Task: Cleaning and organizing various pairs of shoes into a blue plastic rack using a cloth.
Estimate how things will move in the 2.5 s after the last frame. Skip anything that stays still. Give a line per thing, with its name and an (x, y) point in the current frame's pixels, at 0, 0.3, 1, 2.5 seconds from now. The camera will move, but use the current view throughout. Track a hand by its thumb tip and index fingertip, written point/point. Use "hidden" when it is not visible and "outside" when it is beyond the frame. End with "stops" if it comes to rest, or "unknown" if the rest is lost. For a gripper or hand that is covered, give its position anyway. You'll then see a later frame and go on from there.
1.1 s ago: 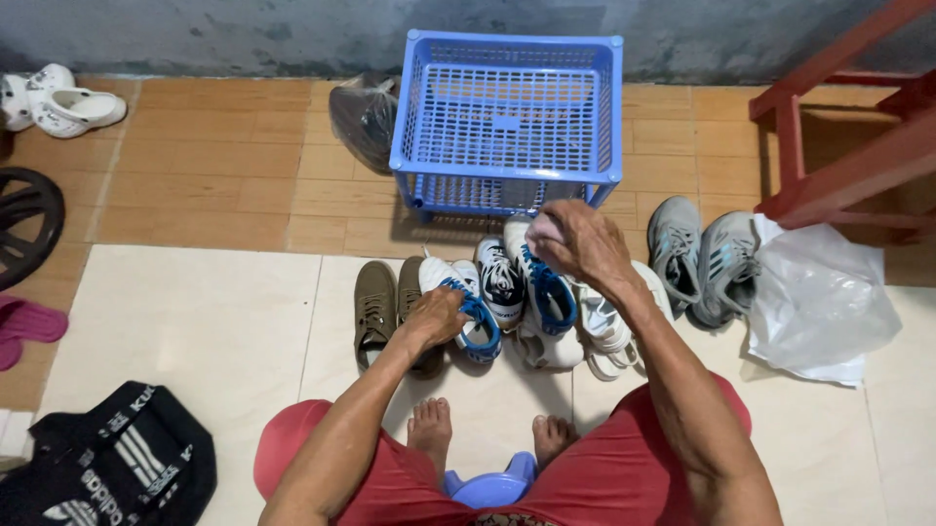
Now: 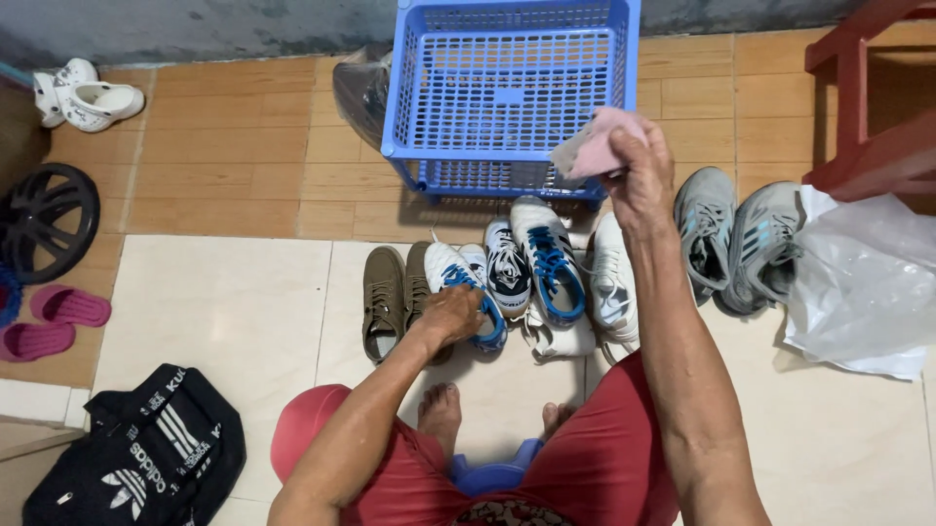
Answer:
pink cloth: (597, 145) (591, 156) (544, 196) (511, 217)
white sneaker with blue laces: (465, 294) (466, 298) (449, 327) (469, 297)
left hand: (480, 317)/(474, 305) (478, 315)/(471, 303) (462, 302)/(459, 294) (467, 313)/(436, 290)
right hand: (621, 128)/(623, 112) (594, 153)/(605, 127) (577, 171)/(564, 159) (508, 205)/(508, 193)

